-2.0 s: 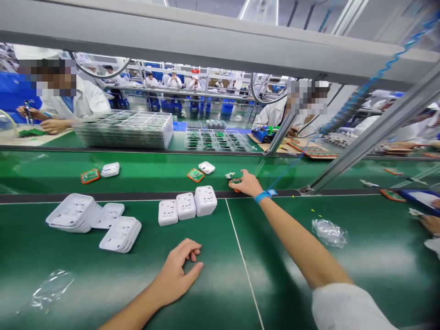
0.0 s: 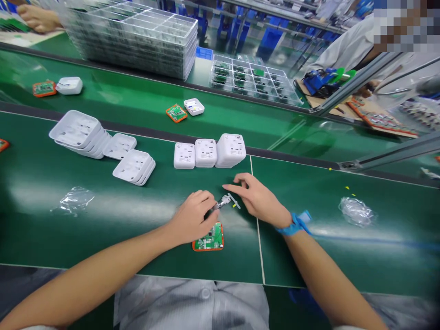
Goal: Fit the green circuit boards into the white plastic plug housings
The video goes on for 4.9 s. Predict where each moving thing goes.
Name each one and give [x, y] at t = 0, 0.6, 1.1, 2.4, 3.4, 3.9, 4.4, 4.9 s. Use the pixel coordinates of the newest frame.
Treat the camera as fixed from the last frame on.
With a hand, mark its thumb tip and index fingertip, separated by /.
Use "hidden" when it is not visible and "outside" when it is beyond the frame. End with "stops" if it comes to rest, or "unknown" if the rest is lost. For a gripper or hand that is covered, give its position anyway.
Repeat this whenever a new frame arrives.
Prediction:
green circuit board with orange rim: [209, 237] [219, 230] [221, 225] [236, 220] [244, 230] [272, 238] [264, 227] [281, 232]
white plastic plug housing: [184, 153] [184, 153] [184, 153] [184, 153] [184, 156] [214, 207] [217, 205] [214, 209]
left hand: [216, 211]/[216, 215] [218, 210]/[218, 216] [218, 210]/[213, 218] [219, 211]/[211, 222] [182, 167]/[186, 154] [212, 194]/[207, 203] [215, 214]/[215, 207] [211, 195]/[213, 195]
right hand: [241, 192]/[224, 188] [230, 204]/[221, 198] [226, 196]/[224, 186] [225, 204]/[221, 209] [237, 199]/[236, 193] [233, 207]/[221, 202] [234, 207]/[223, 204] [233, 210]/[230, 209]

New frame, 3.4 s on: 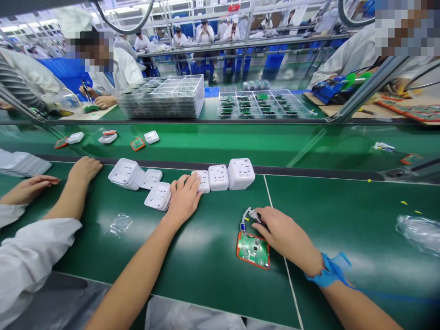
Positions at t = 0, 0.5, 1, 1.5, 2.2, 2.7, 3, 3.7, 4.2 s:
green circuit board with orange rim: [253, 249] [253, 250] [248, 246] [261, 250] [256, 255] hidden hidden hidden [256, 238]
white plastic plug housing: [201, 181] [232, 228] [233, 225] [231, 230] [231, 234] [235, 232] stops
left hand: [200, 191]/[203, 179] [226, 215]/[223, 224] [232, 235]/[232, 227] [226, 215]/[229, 216] [232, 225]/[231, 219] [239, 259]/[233, 219] [238, 257]/[232, 218] [240, 256]/[233, 216] [236, 253]/[231, 213]
right hand: [255, 220]/[254, 214] [248, 227]/[236, 223] [248, 228]/[238, 225] [249, 231]/[245, 230] [233, 239]/[235, 229] [236, 232]/[237, 236] [238, 230]/[236, 234] [236, 228]/[232, 234] [241, 236]/[243, 231]

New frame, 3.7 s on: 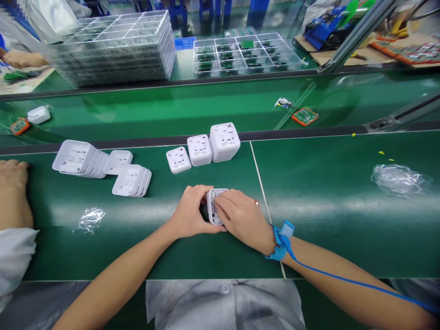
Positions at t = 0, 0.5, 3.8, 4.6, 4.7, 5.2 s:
green circuit board with orange rim: hidden [239, 217] [216, 106] stops
white plastic plug housing: [217, 206] [219, 205] [238, 99] stops
green circuit board with orange rim: [305, 116] [305, 116] [229, 228] [219, 227] [220, 228] [221, 234]
right hand: [220, 205]/[216, 210] [225, 211]/[227, 206] [228, 220]/[235, 206] [236, 189]/[234, 193] [236, 189]/[234, 194] [237, 192]/[235, 198]

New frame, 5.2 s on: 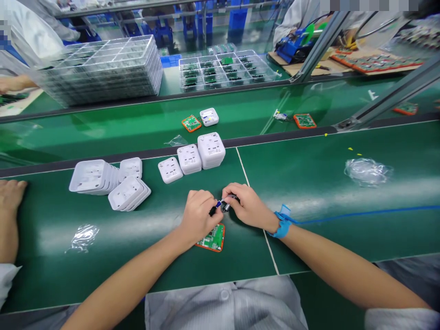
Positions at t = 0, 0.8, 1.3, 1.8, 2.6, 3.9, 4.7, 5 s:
green circuit board with orange rim: [212, 237] [243, 231] [241, 229] [230, 228] [235, 192] hidden hidden hidden
white plastic plug housing: [170, 170] [167, 166] [186, 197] [207, 217] [211, 209] [212, 214] stops
left hand: [217, 203]/[217, 209] [188, 183]/[183, 171] [183, 193]/[185, 194] [210, 211]/[207, 216] [220, 234]/[211, 196] [220, 234]/[212, 196] [216, 229]/[215, 193] [215, 227]/[213, 190]
right hand: [227, 196]/[225, 202] [239, 188]/[238, 189] [232, 200]/[222, 201] [217, 208]/[216, 215] [216, 208]/[213, 214] [217, 217]/[220, 214] [222, 205]/[224, 200] [220, 211]/[217, 199]

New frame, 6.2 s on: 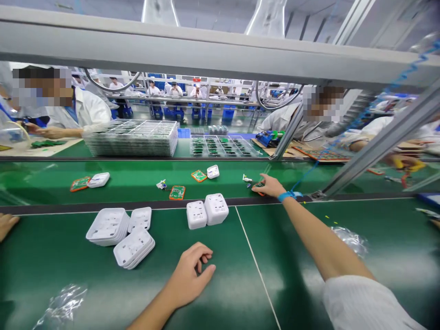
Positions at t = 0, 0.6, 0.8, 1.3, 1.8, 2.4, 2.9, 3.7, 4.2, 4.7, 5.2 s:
green circuit board with orange rim: [260, 187] [234, 311] outside [226, 326] [226, 307] [223, 308] [228, 316] [259, 301] [253, 274] [247, 289] [248, 275]
white plastic plug housing: [196, 212] [196, 212] [196, 212] [196, 212] [196, 212] [196, 212] [196, 212] [197, 211] [201, 256] [219, 289] [217, 279]
left hand: [211, 266]/[215, 259] [216, 269]/[215, 265] [224, 283]/[218, 271] [224, 288]/[219, 281] [223, 276]/[226, 273] [221, 274]/[219, 273] [221, 275]/[211, 271] [200, 221]/[199, 208] [195, 246]/[198, 245] [213, 252]/[212, 265] [217, 266]/[217, 266]
right hand: [253, 189]/[260, 176] [227, 281]/[225, 248] [231, 261]/[221, 250] [239, 273]/[231, 268] [228, 265]/[220, 265] [226, 264]/[224, 270] [224, 267]/[221, 277] [237, 262]/[237, 254] [236, 252]/[231, 252] [229, 269]/[223, 273] [226, 273]/[224, 273]

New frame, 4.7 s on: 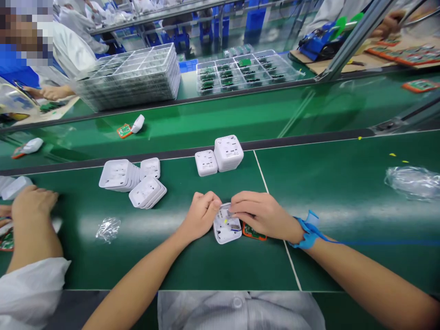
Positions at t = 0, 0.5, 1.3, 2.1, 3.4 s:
green circuit board with orange rim: [254, 231] [257, 218] [260, 201] [261, 202] hidden
white plastic plug housing: [227, 225] [227, 217] [230, 211] [226, 211] [232, 211]
left hand: [219, 196]/[220, 207] [225, 208]/[225, 208] [239, 241]/[228, 202] [239, 241]/[227, 203] [233, 234]/[228, 197]
right hand: [236, 212]/[230, 215] [233, 215]/[231, 214] [235, 212]/[233, 218] [229, 214]/[232, 222] [237, 206]/[238, 200]

